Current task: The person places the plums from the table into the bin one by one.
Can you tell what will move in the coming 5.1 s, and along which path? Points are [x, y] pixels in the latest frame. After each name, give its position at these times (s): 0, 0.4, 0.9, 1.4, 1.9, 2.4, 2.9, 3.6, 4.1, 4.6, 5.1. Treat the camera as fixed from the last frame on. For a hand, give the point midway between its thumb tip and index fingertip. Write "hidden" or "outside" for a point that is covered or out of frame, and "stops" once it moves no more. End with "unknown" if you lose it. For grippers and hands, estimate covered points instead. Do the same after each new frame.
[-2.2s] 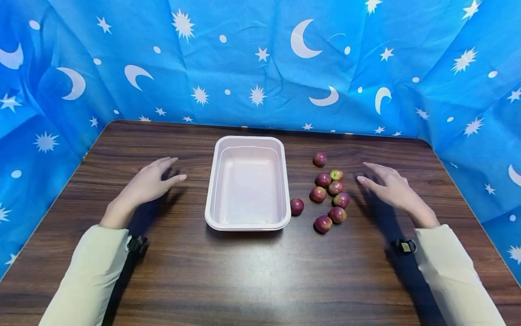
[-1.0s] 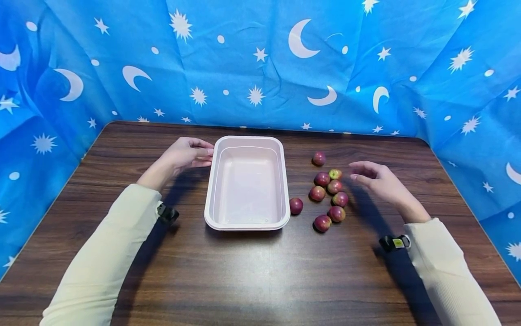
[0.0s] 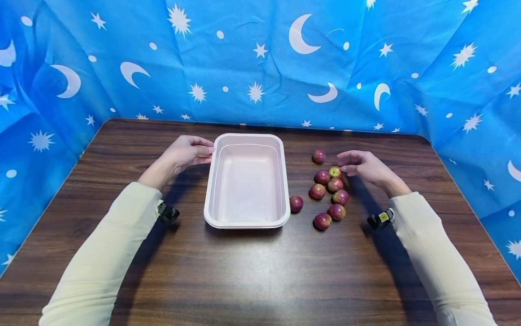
red and yellow plum: [335, 172] [335, 172] [335, 172] [337, 169] [338, 157] [330, 142] [309, 134] [273, 146] [260, 217] stops
right hand: [338, 163] [336, 166] [336, 167] [339, 162] [339, 151] [331, 135] [309, 126] [271, 138] [269, 140] [278, 138] [292, 136]

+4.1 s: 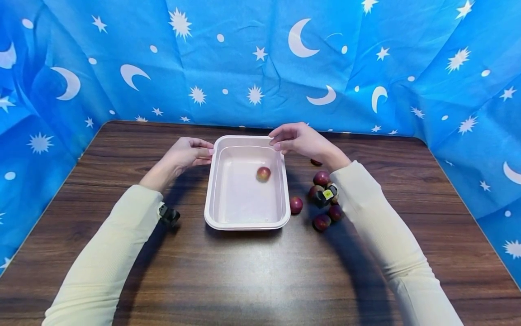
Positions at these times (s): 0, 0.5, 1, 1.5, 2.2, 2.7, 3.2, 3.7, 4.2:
right hand: [269, 142] [277, 140] [292, 138] [316, 140] [337, 154] [341, 166] [338, 174] [335, 177] [335, 179]

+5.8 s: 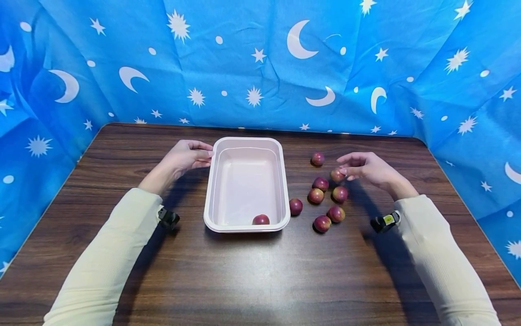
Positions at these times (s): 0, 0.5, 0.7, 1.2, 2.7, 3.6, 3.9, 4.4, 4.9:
red and yellow plum: [338, 175] [333, 165] [332, 163] [324, 156] [273, 153] [264, 207] stops
right hand: [338, 167] [334, 158] [332, 156] [325, 148] [275, 144] [271, 146] [275, 146] [286, 145] [302, 144]

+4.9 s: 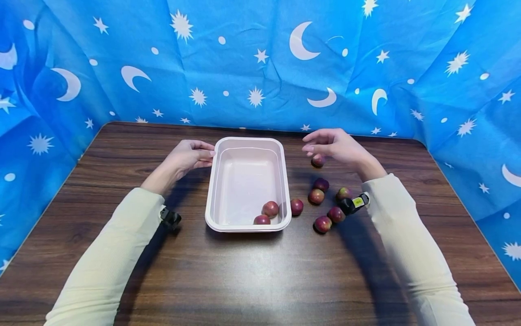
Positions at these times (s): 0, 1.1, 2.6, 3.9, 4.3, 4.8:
right hand: [303, 144] [333, 159] [342, 182] [342, 187] [342, 186] [341, 180]

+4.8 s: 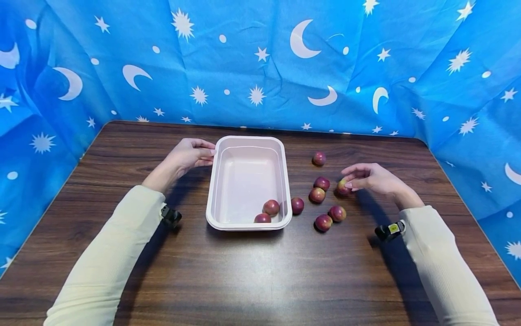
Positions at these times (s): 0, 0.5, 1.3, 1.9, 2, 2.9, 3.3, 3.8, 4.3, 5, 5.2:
red and yellow plum: [344, 187] [340, 174] [315, 156] [298, 152] [296, 152] [281, 155] [273, 157] [233, 194] stops
right hand: [342, 179] [336, 167] [311, 148] [294, 144] [292, 145] [277, 147] [268, 148] [271, 148] [285, 149] [309, 149] [316, 152]

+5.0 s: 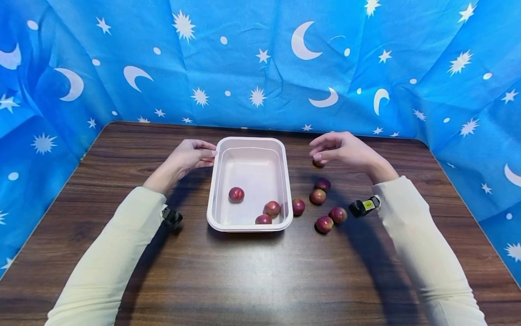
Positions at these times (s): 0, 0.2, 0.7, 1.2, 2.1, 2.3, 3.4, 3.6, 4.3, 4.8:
red and yellow plum: [338, 216] [338, 216] [338, 216] [338, 216] [338, 216] [338, 214] [339, 214] [338, 212] [341, 203] [338, 194]
right hand: [310, 151] [317, 153] [330, 166] [336, 180] [338, 201] [338, 204] [337, 206] [338, 204] [340, 196] [337, 186]

